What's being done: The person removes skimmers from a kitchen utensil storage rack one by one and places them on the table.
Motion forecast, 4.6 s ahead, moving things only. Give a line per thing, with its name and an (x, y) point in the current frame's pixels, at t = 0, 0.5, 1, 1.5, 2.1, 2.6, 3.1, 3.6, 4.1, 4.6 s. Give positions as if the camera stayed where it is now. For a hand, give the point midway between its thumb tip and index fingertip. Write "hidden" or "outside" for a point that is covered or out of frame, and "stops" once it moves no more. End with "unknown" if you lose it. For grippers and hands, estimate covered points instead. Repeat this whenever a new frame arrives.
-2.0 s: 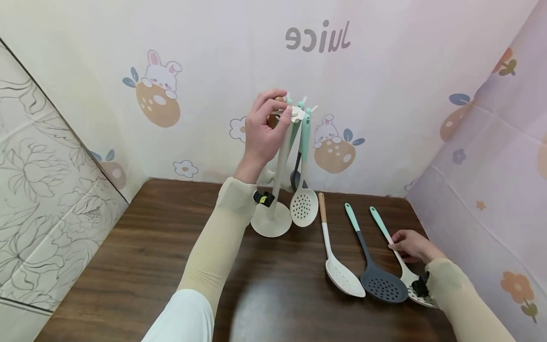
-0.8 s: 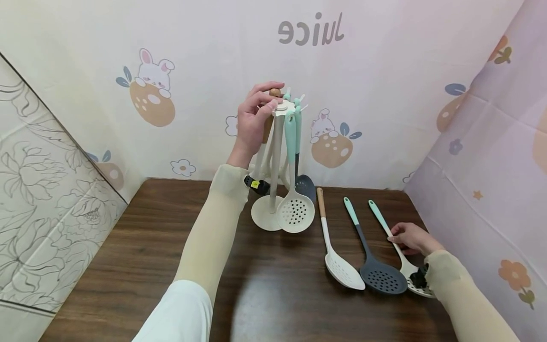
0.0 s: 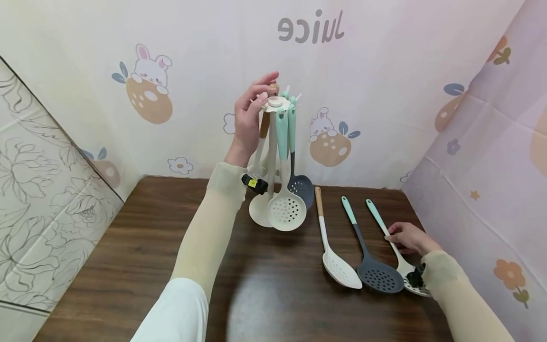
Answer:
round cream skimmer with mint handle: (285, 178) (285, 178) (285, 178) (285, 178) (285, 178) (285, 177) (287, 180) (292, 183) stops
left hand: (277, 92) (282, 101) stops
right hand: (399, 238) (399, 238) (398, 238) (387, 214) (324, 188) (291, 172) (287, 181) (293, 184) stops

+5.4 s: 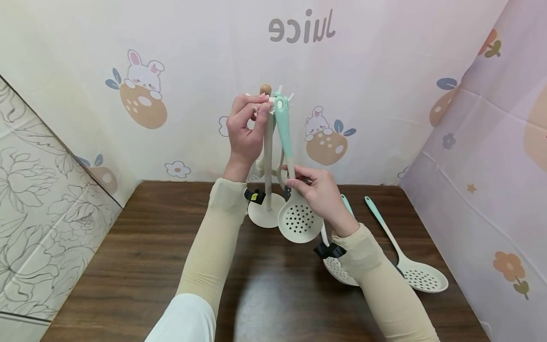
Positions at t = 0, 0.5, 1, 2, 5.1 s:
round cream skimmer with mint handle: (292, 176) (303, 183) (333, 190) (406, 205) (447, 264)
right hand: (292, 177) (304, 182) (337, 191) (412, 207) (417, 237)

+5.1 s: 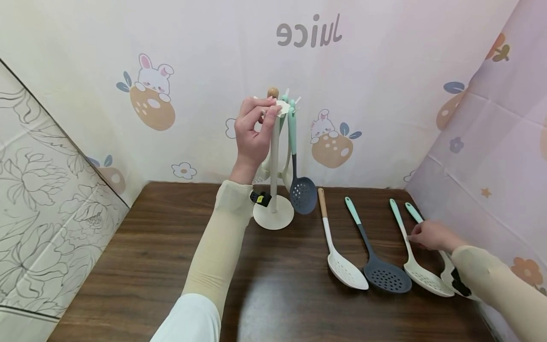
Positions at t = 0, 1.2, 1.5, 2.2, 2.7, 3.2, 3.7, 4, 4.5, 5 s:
deep cream strainer ladle with mint handle: (287, 158) (287, 158) (287, 158) (287, 158) (287, 158) (288, 160) (289, 161) (288, 163) (294, 173) (301, 184)
right hand: (423, 241) (407, 225) (385, 201) (331, 125) (309, 91) (301, 97) (296, 96) (297, 98) (296, 100) (295, 103)

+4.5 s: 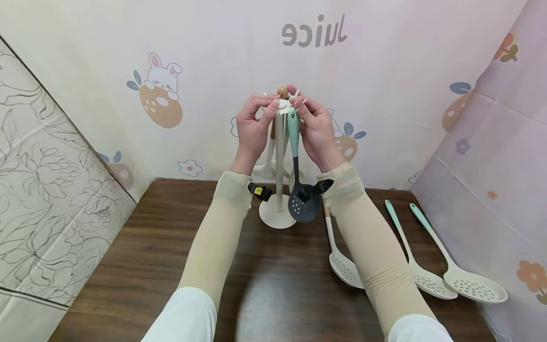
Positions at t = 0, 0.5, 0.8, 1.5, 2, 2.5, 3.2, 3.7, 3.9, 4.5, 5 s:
round dark gray skimmer with mint handle: (297, 172) (295, 175) (292, 177) (288, 178) (288, 177) (287, 178) (287, 178) (288, 178) (287, 177) (281, 176) (278, 173)
deep cream strainer ladle with mint handle: (297, 171) (303, 182) (302, 184) (296, 172) stops
left hand: (284, 102) (284, 101) (283, 100) (282, 98) (283, 97) (272, 95) (286, 141) (300, 163) (298, 174) (293, 178) (291, 176)

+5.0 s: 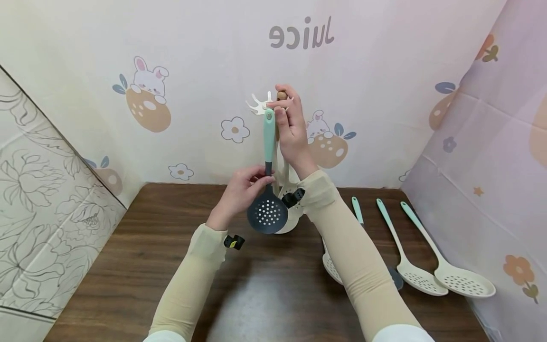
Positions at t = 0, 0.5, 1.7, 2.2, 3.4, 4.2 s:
round dark gray skimmer with mint handle: (268, 175) (260, 182) (244, 206) (246, 219) (250, 227) (250, 226)
left hand: (282, 178) (273, 185) (255, 201) (254, 212) (257, 221) (257, 221)

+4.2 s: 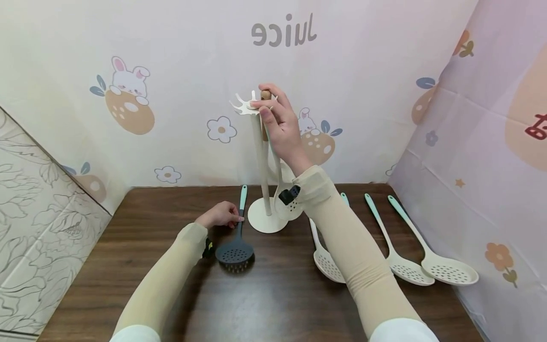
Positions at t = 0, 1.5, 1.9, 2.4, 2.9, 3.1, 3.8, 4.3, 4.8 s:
deep cream strainer ladle with mint handle: (280, 174) (280, 171) (282, 173) (279, 176) (274, 176) (274, 175) (271, 169) stops
left hand: (247, 221) (246, 221) (246, 221) (246, 220) (247, 220) (247, 220) (249, 201) (281, 180) (281, 181)
right hand: (265, 106) (265, 99) (265, 98) (262, 97) (261, 97) (263, 98) (276, 103) stops

